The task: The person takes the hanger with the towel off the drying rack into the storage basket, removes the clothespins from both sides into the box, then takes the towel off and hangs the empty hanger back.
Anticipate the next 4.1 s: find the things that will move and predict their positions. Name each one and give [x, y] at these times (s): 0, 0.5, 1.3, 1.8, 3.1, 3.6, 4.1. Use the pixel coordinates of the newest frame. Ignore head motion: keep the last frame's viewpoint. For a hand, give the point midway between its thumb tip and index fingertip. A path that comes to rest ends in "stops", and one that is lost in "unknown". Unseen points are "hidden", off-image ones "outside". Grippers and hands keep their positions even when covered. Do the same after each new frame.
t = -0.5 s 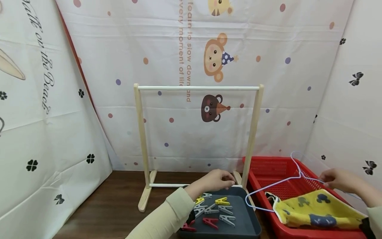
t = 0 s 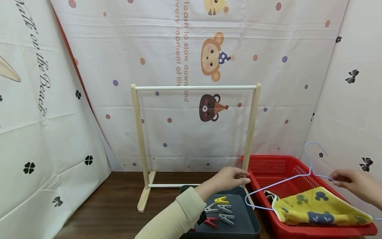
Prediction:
light blue wire hanger: hidden [321, 180] [318, 149] [321, 118] [325, 109] [324, 108] [316, 111]
yellow patterned towel: hidden [317, 205] [305, 197] [312, 183] [305, 166] [304, 165] [297, 175]
left hand: [252, 182] [268, 192] [266, 164] [267, 136] [268, 129] [265, 128] [261, 127]

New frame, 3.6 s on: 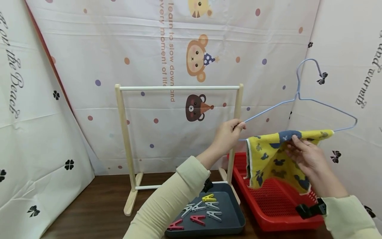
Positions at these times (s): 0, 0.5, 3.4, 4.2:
light blue wire hanger: [297, 106] [291, 109] [235, 125] [217, 147]
yellow patterned towel: [282, 159] [276, 169] [281, 194] [280, 193]
left hand: [248, 127] [244, 125] [195, 139] [173, 165]
right hand: [295, 139] [286, 150] [277, 188] [202, 176]

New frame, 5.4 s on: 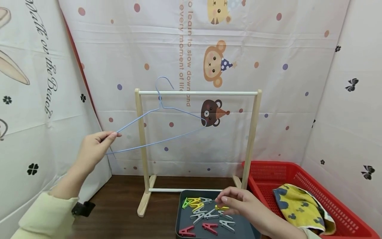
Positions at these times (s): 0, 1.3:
light blue wire hanger: [160, 117] [153, 126]
left hand: [117, 134] [111, 141]

